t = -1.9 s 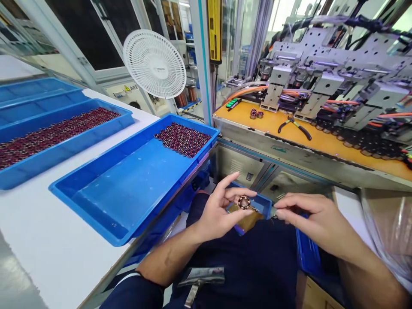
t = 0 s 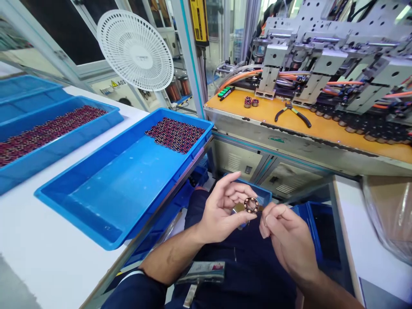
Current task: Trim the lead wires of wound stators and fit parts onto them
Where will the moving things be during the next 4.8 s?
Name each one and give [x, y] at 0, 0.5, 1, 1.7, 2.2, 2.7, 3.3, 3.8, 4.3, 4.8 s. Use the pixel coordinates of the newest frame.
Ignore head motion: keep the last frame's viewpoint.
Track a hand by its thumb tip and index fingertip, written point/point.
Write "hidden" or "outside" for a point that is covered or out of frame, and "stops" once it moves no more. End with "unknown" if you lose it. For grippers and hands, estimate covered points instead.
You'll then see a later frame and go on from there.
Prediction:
wound ring stator: [251, 205] [258, 213] [258, 218] [266, 236] [265, 237] [262, 231] [260, 235] stops
left hand: [258, 220]/[243, 174] [258, 228]/[258, 206] [260, 231]/[265, 211] [267, 251]/[271, 229] [265, 253]/[271, 227] [263, 249]/[268, 224] [261, 253]/[264, 226] [262, 260]/[266, 225] [259, 254]/[267, 231] [261, 257]/[269, 231]
right hand: [269, 214]/[271, 225] [271, 220]/[270, 229] [273, 214]/[277, 229] [269, 229]/[261, 215] [260, 214]/[265, 222] [269, 223]/[270, 231] [269, 231]/[273, 244] [267, 233]/[273, 249] [282, 244]/[274, 238] [279, 240]/[272, 243]

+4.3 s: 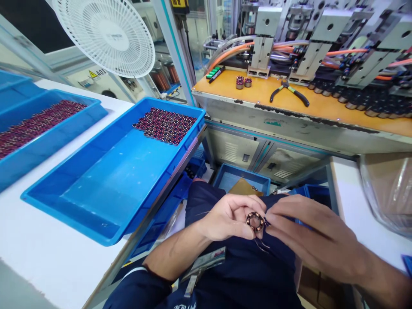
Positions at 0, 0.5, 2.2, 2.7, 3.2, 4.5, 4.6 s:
wound ring stator: [255, 222] [256, 223] [262, 270] [191, 288] [192, 274] [327, 171] [330, 180]
left hand: [255, 241]/[263, 217] [256, 244]/[265, 217] [246, 308]/[266, 252] outside/[181, 273] [164, 298]/[207, 260] [312, 179]/[303, 169] [308, 168]/[312, 170]
right hand: [278, 228]/[270, 223] [275, 225]/[268, 229] [281, 276]/[275, 282] unknown

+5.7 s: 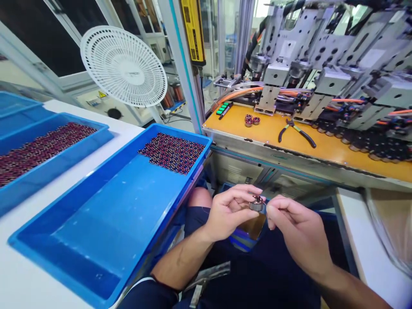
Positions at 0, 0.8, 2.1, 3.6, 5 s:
wound ring stator: [257, 204] [327, 228] [284, 211] [258, 195] [266, 202]
cutting pliers with black and green handles: [294, 129] [294, 129] [294, 129] hidden [285, 236]
left hand: [261, 218]/[255, 203] [292, 207]/[289, 199] [287, 218]/[296, 211] [262, 202]/[265, 198] [267, 211]/[273, 206]
right hand: [267, 206]/[269, 221] [324, 227]/[334, 224] [325, 224]/[322, 214] unknown

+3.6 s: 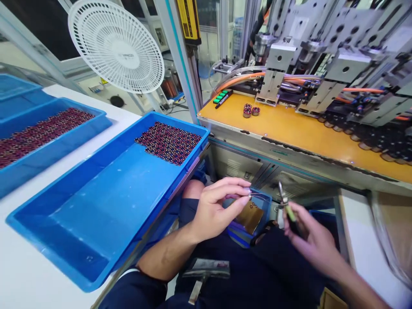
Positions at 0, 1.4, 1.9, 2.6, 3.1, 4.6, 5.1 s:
wound ring stator: [246, 192] [254, 201] [255, 206] [256, 210] [253, 207] [130, 153] [136, 146]
cutting pliers with black and green handles: hidden [274, 237] [282, 241] [277, 238] [274, 236] hidden [298, 124]
left hand: [249, 200]/[252, 197] [254, 210]/[261, 206] [254, 218]/[247, 203] [252, 221]/[252, 204] [252, 219]/[251, 201] [135, 147]/[134, 147] [143, 142]/[138, 140]

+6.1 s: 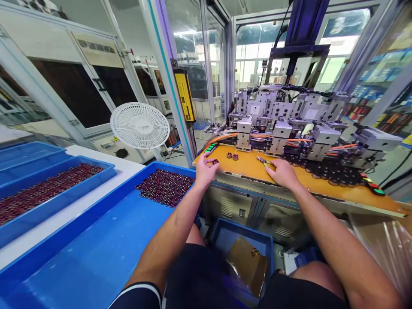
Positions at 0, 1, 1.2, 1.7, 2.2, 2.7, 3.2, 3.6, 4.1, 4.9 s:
wound ring stator: [214, 162] [239, 243] [237, 238] [241, 241] [242, 243] [242, 248] [243, 256] [247, 263] [245, 258] [242, 258]
left hand: [221, 165]/[214, 153] [240, 256]/[232, 219] [238, 250]/[229, 215] [243, 255]/[233, 217] [241, 255]/[237, 226] [240, 259]/[243, 239] [242, 266]/[247, 249] [245, 278]/[250, 257] [243, 272]/[246, 249] [242, 275]/[246, 249]
right hand: [265, 167]/[268, 165] [261, 261]/[250, 260] [255, 280]/[250, 284] [247, 244]/[251, 253] [252, 243]/[252, 253] [248, 240]/[255, 257] [253, 239]/[259, 249] [238, 244]/[246, 251] [247, 249]/[249, 257] [248, 252]/[252, 265]

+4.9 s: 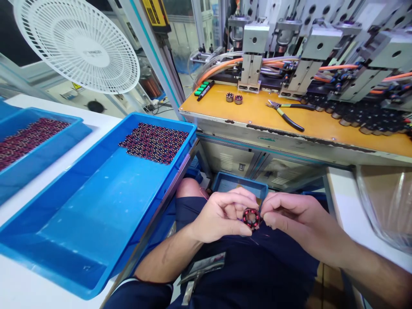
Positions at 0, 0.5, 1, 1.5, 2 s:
left hand: [255, 239]/[258, 210] [255, 241]/[258, 211] [254, 245]/[259, 221] [252, 243]/[259, 218] [256, 233]/[256, 210]
right hand: [261, 214]/[265, 226] [261, 217]/[265, 229] [271, 228]/[265, 219] [267, 225]/[262, 228] [269, 217]/[265, 223]

